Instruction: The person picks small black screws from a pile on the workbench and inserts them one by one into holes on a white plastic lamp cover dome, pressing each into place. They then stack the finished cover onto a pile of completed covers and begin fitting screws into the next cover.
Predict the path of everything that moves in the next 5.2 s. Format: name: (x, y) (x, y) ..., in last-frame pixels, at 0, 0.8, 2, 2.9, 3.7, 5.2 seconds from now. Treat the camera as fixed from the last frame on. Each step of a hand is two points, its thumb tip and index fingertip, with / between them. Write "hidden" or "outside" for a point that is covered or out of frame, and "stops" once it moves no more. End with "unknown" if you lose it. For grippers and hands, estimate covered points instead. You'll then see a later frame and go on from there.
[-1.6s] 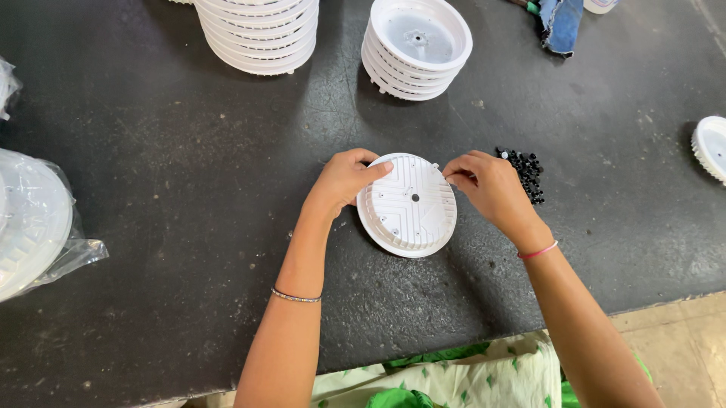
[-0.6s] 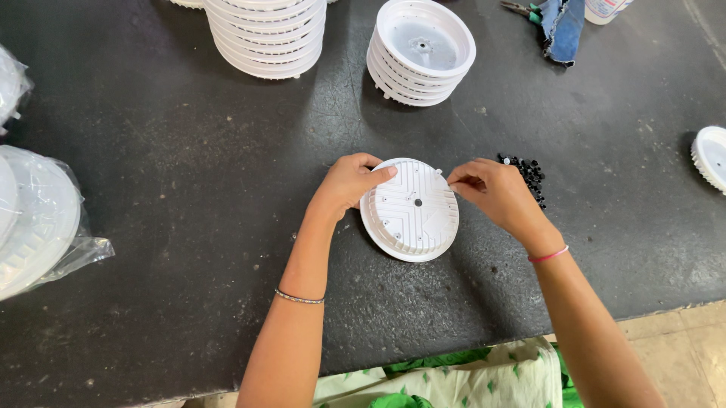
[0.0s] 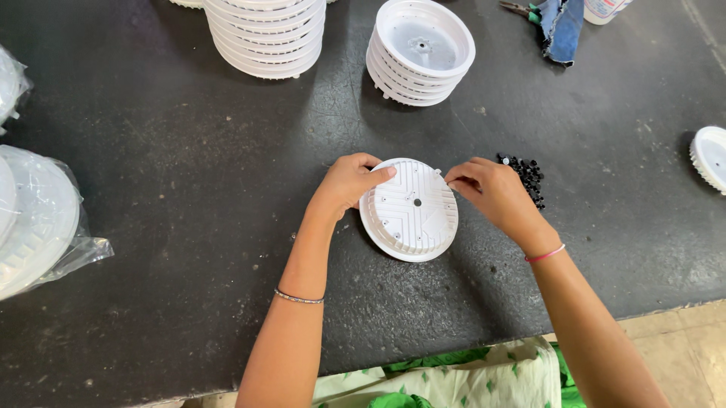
small silver screw: (448, 185) (439, 173) (439, 175) (394, 238) stops
right hand: (454, 186)/(450, 178) (446, 175)/(444, 167) (444, 175)/(439, 169) (405, 242)/(399, 233) (401, 243)/(395, 236) (400, 248)/(396, 235)

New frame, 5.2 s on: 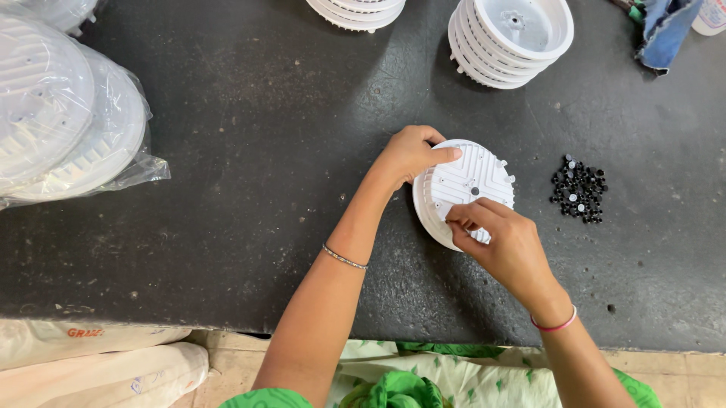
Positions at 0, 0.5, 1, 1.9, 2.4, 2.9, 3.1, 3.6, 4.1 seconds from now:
white ribbed round lamp cover: (463, 195) (464, 195) (464, 196) (463, 196) (458, 195) (457, 196) (464, 195) (601, 1) outside
small silver screw: (447, 221) (447, 221) (453, 217) (438, 205) (508, 218) (561, 228) (564, 231) stops
left hand: (456, 155)/(446, 149) (458, 153)/(447, 149) (458, 153)/(448, 148) (459, 153)/(448, 148) (454, 155)/(446, 151) (449, 144)/(445, 155) (466, 147)/(463, 160) (596, 22)/(616, 7) (551, 34)/(564, 32)
right hand: (455, 231)/(454, 216) (455, 230)/(455, 218) (458, 225)/(458, 212) (445, 214)/(445, 204) (447, 213)/(448, 203) (569, 229)/(565, 224) (569, 235)/(566, 230) (559, 232)/(557, 227) (557, 231)/(554, 225)

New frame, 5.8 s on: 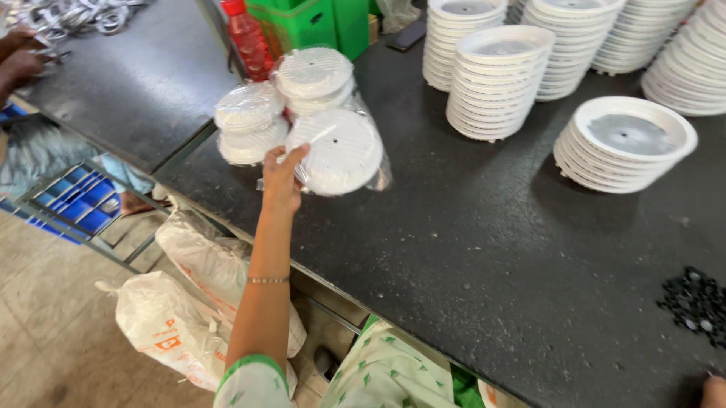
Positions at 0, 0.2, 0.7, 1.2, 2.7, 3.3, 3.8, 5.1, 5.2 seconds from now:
white ribbed round lamp cover: (334, 151) (410, 184) (546, 272) (649, 336) (644, 351) (625, 333) (599, 313) (560, 323) (560, 324)
clear plastic bag: (339, 152) (416, 187) (557, 279) (653, 342) (663, 360) (652, 338) (650, 332) (583, 338) (595, 341)
left hand: (305, 147)/(291, 144) (369, 172)/(366, 167) (518, 254)/(502, 222) (629, 300)/(645, 271) (659, 317)/(657, 310) (587, 270)/(583, 266) (593, 282)/(593, 277) (550, 276)/(529, 247) (555, 294)/(530, 252)
right hand: (703, 359)/(708, 359) (720, 384)/(725, 383) outside (630, 336)/(682, 291) (660, 357)/(670, 350) (688, 358)/(689, 356) (686, 360)/(687, 348) (639, 354)/(646, 336) (646, 354)/(654, 339)

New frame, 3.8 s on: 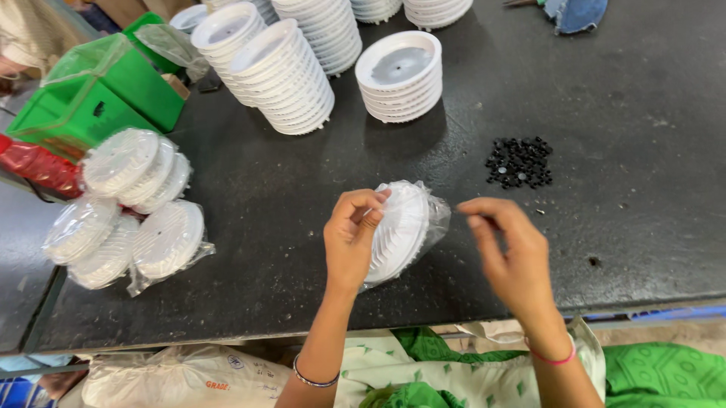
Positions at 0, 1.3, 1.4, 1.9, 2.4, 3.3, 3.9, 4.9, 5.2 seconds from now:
white ribbed round lamp cover: (396, 231) (414, 247) (415, 248) (416, 248) (418, 245) (414, 215) (414, 204) stops
clear plastic bag: (403, 230) (424, 250) (426, 249) (423, 250) (424, 245) (335, 237) (305, 272) hidden hidden
left hand: (384, 210)/(382, 206) (381, 218)/(361, 203) (395, 228)/(367, 206) (364, 222)/(360, 218) (353, 223)/(351, 227) (263, 227)/(265, 230) (258, 242)/(271, 249) (492, 328)/(504, 317) (510, 298)/(518, 288)
right hand: (470, 225)/(467, 215) (474, 233)/(471, 216) (480, 229)/(478, 215) (487, 229)/(488, 217) (470, 234)/(466, 232) (459, 225)/(457, 226) (333, 316)/(348, 220) (590, 246)/(587, 237) (581, 250)/(577, 241)

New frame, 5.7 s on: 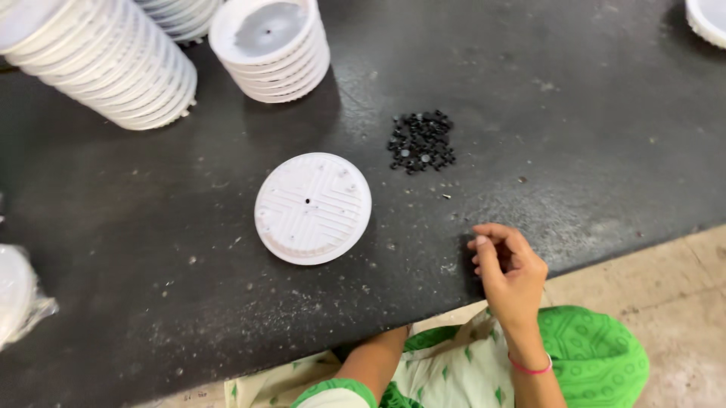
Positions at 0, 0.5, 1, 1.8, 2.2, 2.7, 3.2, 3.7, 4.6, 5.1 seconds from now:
white ribbed round lamp cover: (312, 209) (312, 209) (312, 209) (305, 212) (274, 227) (277, 227) (279, 227) (282, 226) (277, 227) (277, 227)
small black screw plug: hidden hidden hidden hidden hidden hidden (423, 178) (381, 174) (247, 225) (250, 224)
left hand: (419, 274)/(422, 261) (414, 293)/(416, 279) (415, 365)/(416, 348) (259, 179)/(268, 180) (239, 181)/(247, 177) stops
right hand: (482, 237)/(479, 228) (479, 239)/(476, 230) (479, 241)/(475, 232) (352, 214)/(352, 194) (334, 204)/(333, 188) (421, 173)/(420, 163) (426, 180)/(428, 169) (375, 181)/(379, 168) (248, 230)/(243, 220) (249, 226)/(230, 179)

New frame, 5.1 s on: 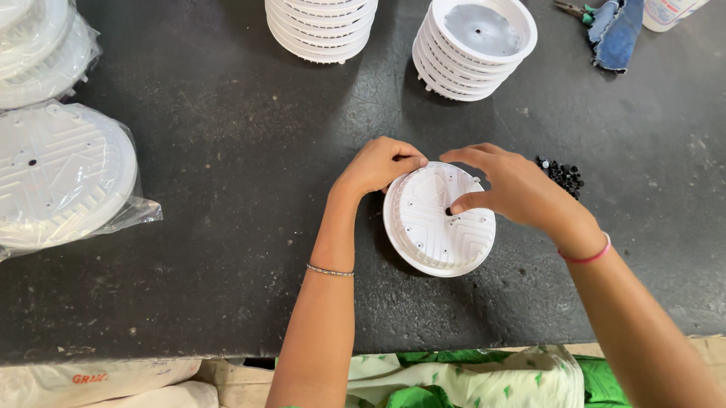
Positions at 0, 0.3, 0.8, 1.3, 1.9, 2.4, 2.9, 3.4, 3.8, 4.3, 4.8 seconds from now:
white ribbed round lamp cover: (439, 219) (440, 218) (440, 220) (435, 216) (452, 212) (449, 211) (449, 212) (438, 214) stops
small silver screw: (571, 244) (571, 244) (571, 244) (571, 244) (571, 244) (573, 244) (571, 243) (481, 256) (470, 250) (468, 249) (473, 251)
left hand: (422, 162)/(424, 163) (423, 161)/(423, 163) (422, 162)/(421, 164) (420, 160)/(417, 158) (414, 179)/(415, 168) (431, 155)/(432, 153) (421, 162)/(420, 167) (402, 167)/(399, 165) (409, 162)/(405, 162) stops
right hand: (456, 214)/(444, 160) (447, 218)/(436, 155) (448, 216)/(432, 158) (498, 247)/(505, 223) (510, 214)/(501, 203) (593, 250)/(596, 243) (584, 242)/(584, 239) (496, 264)/(494, 249) (482, 255)/(480, 244) (482, 260)/(477, 247) (487, 259)/(485, 247)

